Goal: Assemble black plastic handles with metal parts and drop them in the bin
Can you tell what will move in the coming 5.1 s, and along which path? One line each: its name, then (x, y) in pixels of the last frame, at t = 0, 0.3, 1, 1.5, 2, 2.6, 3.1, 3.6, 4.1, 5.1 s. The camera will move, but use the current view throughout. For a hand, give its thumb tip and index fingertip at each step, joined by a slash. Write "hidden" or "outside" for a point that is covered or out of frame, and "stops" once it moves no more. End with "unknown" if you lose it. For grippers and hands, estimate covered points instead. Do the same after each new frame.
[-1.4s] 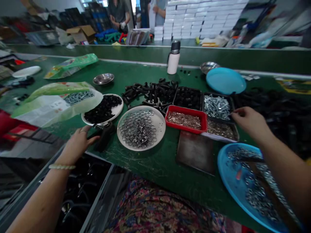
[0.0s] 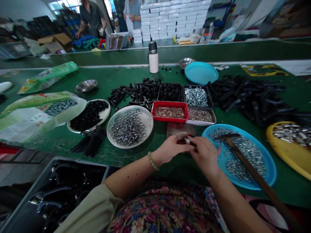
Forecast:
silver bolt: (188, 140) (189, 143) (174, 147) (175, 141) (198, 150) (235, 165) (264, 174) (212, 159) (206, 149) (193, 141)
black plastic knob: (186, 138) (185, 150) (174, 150) (181, 143) (201, 157) (238, 171) (270, 179) (218, 168) (214, 156) (199, 148)
metal ring washer: hidden hidden hidden hidden (195, 144) (235, 165) (224, 164) (214, 163) (209, 152) (196, 144)
small silver nut: hidden hidden hidden hidden hidden hidden hidden (211, 154) (205, 147) (192, 140)
left hand: (194, 148)/(192, 135) (189, 157)/(190, 147) (166, 145)/(168, 139) (141, 126)/(141, 125) (198, 146)/(194, 137) (240, 166)/(235, 153) (238, 156)/(240, 155) (216, 155)/(212, 153) (202, 144)/(204, 144) (178, 123)/(183, 118)
right hand: (190, 144)/(186, 140) (185, 153)/(188, 141) (178, 148)/(178, 144) (181, 143)/(181, 141) (202, 160)/(198, 147) (240, 174)/(237, 162) (272, 184)/(271, 176) (220, 170)/(213, 162) (212, 157)/(207, 151) (202, 149)/(199, 145)

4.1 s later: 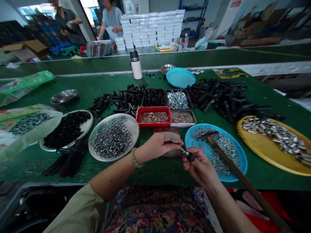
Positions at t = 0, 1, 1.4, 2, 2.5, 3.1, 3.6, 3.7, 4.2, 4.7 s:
silver bolt: (184, 151) (174, 144) (167, 141) (170, 141) (172, 147) (173, 145) (171, 145) (172, 146) hidden hidden
black plastic knob: (191, 157) (180, 150) (172, 146) (175, 148) (176, 153) (177, 153) (175, 153) (176, 152) (176, 157) (171, 149)
metal ring washer: (187, 153) (177, 147) (170, 143) (172, 145) hidden hidden hidden hidden hidden hidden
small silver nut: (183, 150) (173, 143) (167, 141) (170, 140) (171, 146) (173, 144) (171, 143) (171, 144) hidden hidden
black slotted plastic handle: hidden hidden hidden (126, 117) (150, 151) (154, 153) (161, 148) (161, 148) (166, 150) (163, 144)
left hand: (180, 147)/(182, 146) (155, 130)/(162, 124) (106, 116)/(99, 113) (126, 104)/(128, 101) (168, 141)/(170, 136) (158, 140)/(162, 142) (170, 143)/(165, 137) (171, 143)/(167, 137) (174, 159)/(172, 142) (170, 153)/(166, 132)
right hand: (190, 158)/(186, 153) (182, 151)/(180, 147) (174, 147)/(173, 143) (176, 150)/(172, 145) (180, 161)/(171, 155) (181, 157)/(173, 150) (178, 155)/(173, 149) (178, 155)/(174, 150) (177, 157)/(177, 148) (171, 151)/(174, 148)

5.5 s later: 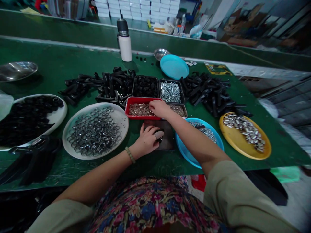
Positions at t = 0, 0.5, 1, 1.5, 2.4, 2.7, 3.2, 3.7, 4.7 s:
wooden-handled hammer: (200, 128) (200, 128) (200, 128) (204, 151) (228, 156) stops
black slotted plastic handle: (158, 137) (160, 135) (159, 135) (160, 135) (160, 127) (161, 127) (157, 131) (154, 130) (158, 133)
shiny metal clip: hidden hidden hidden hidden hidden hidden (188, 132) (169, 129) (168, 133)
left hand: (157, 142)/(163, 134) (159, 142)/(160, 127) (160, 142)/(159, 127) (159, 142)/(159, 125) (158, 120)/(165, 122) (169, 125)/(160, 116) (163, 124)/(155, 119) (162, 135)/(154, 120) (168, 136)/(166, 123)
right hand: (152, 107)/(150, 108) (165, 127)/(163, 127) (168, 132)/(168, 127) (191, 134)/(189, 131) (218, 129)/(217, 128) (233, 128)/(232, 123) (187, 134)/(188, 129) (172, 126)/(172, 130) (169, 130)/(171, 132)

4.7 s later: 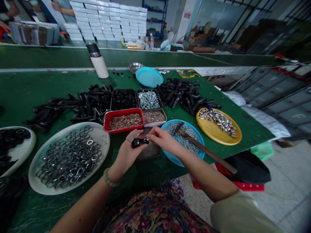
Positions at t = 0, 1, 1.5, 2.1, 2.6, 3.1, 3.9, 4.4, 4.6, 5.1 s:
wooden-handled hammer: (202, 147) (202, 147) (202, 147) (202, 147) (202, 147) (202, 147) (202, 147) (200, 147) (194, 147) (172, 151)
black slotted plastic handle: (138, 142) (137, 153) (133, 165) (129, 147) (134, 147) (134, 147) (139, 145) (141, 148) stops
black curved plastic handle: hidden (173, 119) (160, 157) (145, 138) (137, 136) (137, 136) (137, 136) (146, 136) (147, 135) (143, 136)
shiny metal clip: (146, 140) (132, 136) (140, 143) (138, 139) (147, 142) stops
left hand: (146, 143)/(143, 131) (135, 139)/(134, 142) (142, 149)/(140, 148) (133, 145)/(133, 136) (129, 125)/(132, 121) (130, 119)/(135, 116) (139, 138)/(142, 135) (141, 138)/(147, 129) (143, 140)/(146, 140) (138, 148)/(142, 141)
right hand: (145, 137)/(149, 139) (166, 104)/(166, 104) (142, 139)/(150, 147) (139, 123)/(137, 131) (135, 116)/(134, 116) (151, 137)/(150, 137) (158, 137)/(156, 132) (182, 136)/(184, 133) (178, 134)/(178, 131) (160, 136)/(159, 134)

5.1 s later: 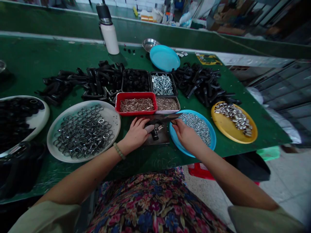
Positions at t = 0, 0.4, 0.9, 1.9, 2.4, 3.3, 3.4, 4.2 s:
wooden-handled hammer: (190, 141) (217, 144) stops
black slotted plastic handle: (153, 133) (157, 132) (148, 133) (147, 132) stops
black curved plastic handle: (155, 122) (157, 124) (159, 137) stops
shiny metal clip: (160, 127) (163, 127) (155, 125) (155, 123) stops
left hand: (149, 133)/(153, 126) (152, 132)/(157, 127) (153, 124)/(150, 124) (152, 117)/(152, 117) (152, 128)/(151, 129) (152, 134)/(152, 131) stops
right hand: (174, 125)/(172, 122) (195, 122)/(197, 120) (170, 103)/(169, 103) (158, 121)/(158, 121) stops

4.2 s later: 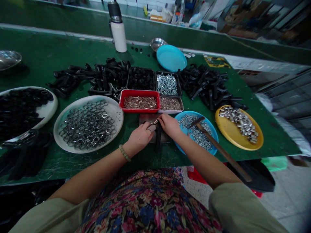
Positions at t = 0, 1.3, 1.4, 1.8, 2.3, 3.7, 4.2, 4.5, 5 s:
wooden-handled hammer: (218, 147) (181, 134) (187, 132) (177, 142) (197, 146) (187, 150) (200, 144) (204, 147) (212, 154)
black curved plastic handle: (158, 135) (159, 135) (159, 135) (158, 135) (158, 135) (159, 134) (158, 136) (158, 136) (158, 129)
shiny metal clip: (155, 122) (155, 122) (156, 122) (156, 122) (156, 121) (156, 122) (137, 125) stops
left hand: (153, 133)/(154, 129) (152, 134)/(154, 130) (152, 134)/(154, 129) (154, 103)/(153, 101) (171, 98)/(170, 100) (147, 141)/(151, 130) (118, 133)/(122, 123) (41, 96)/(39, 100) (61, 93)/(61, 93)
right hand: (159, 119)/(159, 120) (174, 126)/(170, 118) (173, 125)/(171, 117) (170, 137)/(166, 127) (191, 136)/(189, 129) (174, 140)/(172, 126) (183, 137)/(183, 127) unknown

